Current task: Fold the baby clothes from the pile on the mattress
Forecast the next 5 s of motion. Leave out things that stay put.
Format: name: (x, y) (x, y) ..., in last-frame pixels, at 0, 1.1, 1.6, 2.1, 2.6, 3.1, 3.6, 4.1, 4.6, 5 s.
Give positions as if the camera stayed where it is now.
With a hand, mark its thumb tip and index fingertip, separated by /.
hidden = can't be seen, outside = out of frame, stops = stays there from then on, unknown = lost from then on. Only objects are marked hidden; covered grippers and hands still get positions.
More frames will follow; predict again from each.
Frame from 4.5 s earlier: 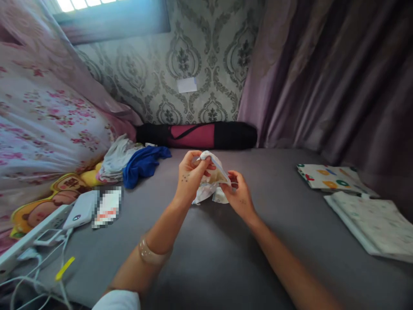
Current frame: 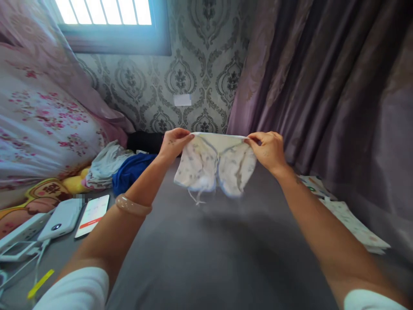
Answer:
white baby shirt with blue trim: (217, 164) (220, 181) (217, 170) (218, 171) (220, 167) (218, 167) (218, 167) (220, 167) (221, 163) (225, 175)
left hand: (199, 139)/(196, 142) (205, 151)/(200, 151) (206, 148)/(202, 148) (204, 152)/(200, 152) (204, 142)/(200, 144) (204, 143)/(200, 144) (203, 143)/(200, 144) (205, 143)/(201, 145) (199, 136)/(200, 137) (194, 143)/(195, 138)
right hand: (243, 141)/(243, 144) (239, 156)/(241, 159) (234, 155)/(235, 157) (234, 153)/(237, 154) (237, 143)/(239, 146) (235, 145)/(238, 147) (236, 145)/(238, 146) (239, 141)/(240, 145) (250, 131)/(245, 127) (264, 143)/(255, 140)

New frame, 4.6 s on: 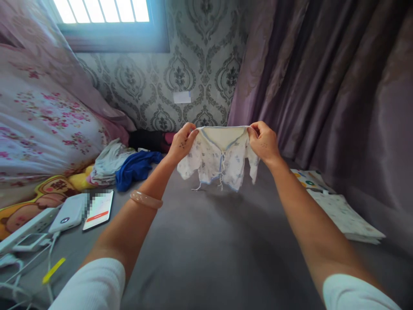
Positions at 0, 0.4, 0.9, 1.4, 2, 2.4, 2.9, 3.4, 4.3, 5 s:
white baby shirt with blue trim: (220, 158) (223, 168) (220, 199) (216, 206) (214, 200) stops
left hand: (197, 132)/(198, 133) (193, 139)/(194, 134) (189, 149)/(190, 150) (197, 176)/(198, 178) (198, 172)/(198, 174) (198, 172)/(197, 174) (176, 183)/(172, 186) (179, 190)/(173, 191) (178, 193)/(171, 195) (168, 175)/(168, 174)
right hand: (247, 126)/(242, 123) (259, 137)/(252, 134) (255, 150)/(251, 149) (230, 176)/(230, 178) (226, 175)/(228, 179) (225, 174)/(229, 177) (245, 182)/(249, 186) (248, 188)/(248, 188) (261, 187)/(263, 187) (261, 182)/(260, 178)

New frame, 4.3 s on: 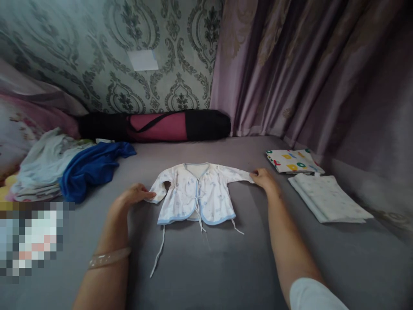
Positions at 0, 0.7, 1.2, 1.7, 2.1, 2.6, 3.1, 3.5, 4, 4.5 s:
left hand: (155, 194)/(147, 197) (139, 174)/(141, 171) (142, 172)/(141, 177) (161, 177)/(162, 177) (193, 172)/(197, 173) unknown
right hand: (252, 174)/(253, 172) (251, 169)/(251, 163) (253, 171)/(253, 168) (256, 170)/(255, 166) (209, 169)/(206, 170) (205, 177)/(196, 175) (206, 177)/(199, 176) (203, 175)/(195, 171) (205, 177)/(197, 171) (201, 205)/(202, 208)

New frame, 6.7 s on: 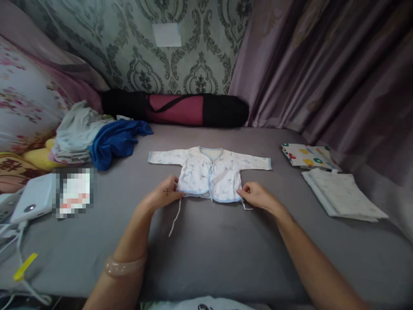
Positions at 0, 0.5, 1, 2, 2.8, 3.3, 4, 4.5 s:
left hand: (184, 194)/(181, 186) (180, 190)/(180, 180) (174, 193)/(180, 190) (209, 187)/(211, 189) (186, 186)/(181, 181) (181, 194)/(179, 195) (179, 201)/(177, 203) (159, 201)/(158, 204)
right hand: (238, 191)/(244, 197) (239, 190)/(242, 189) (243, 191)/(244, 193) (210, 157)/(210, 160) (212, 154)/(212, 155) (188, 175)/(186, 166) (184, 180)/(185, 166) (184, 180)/(185, 167)

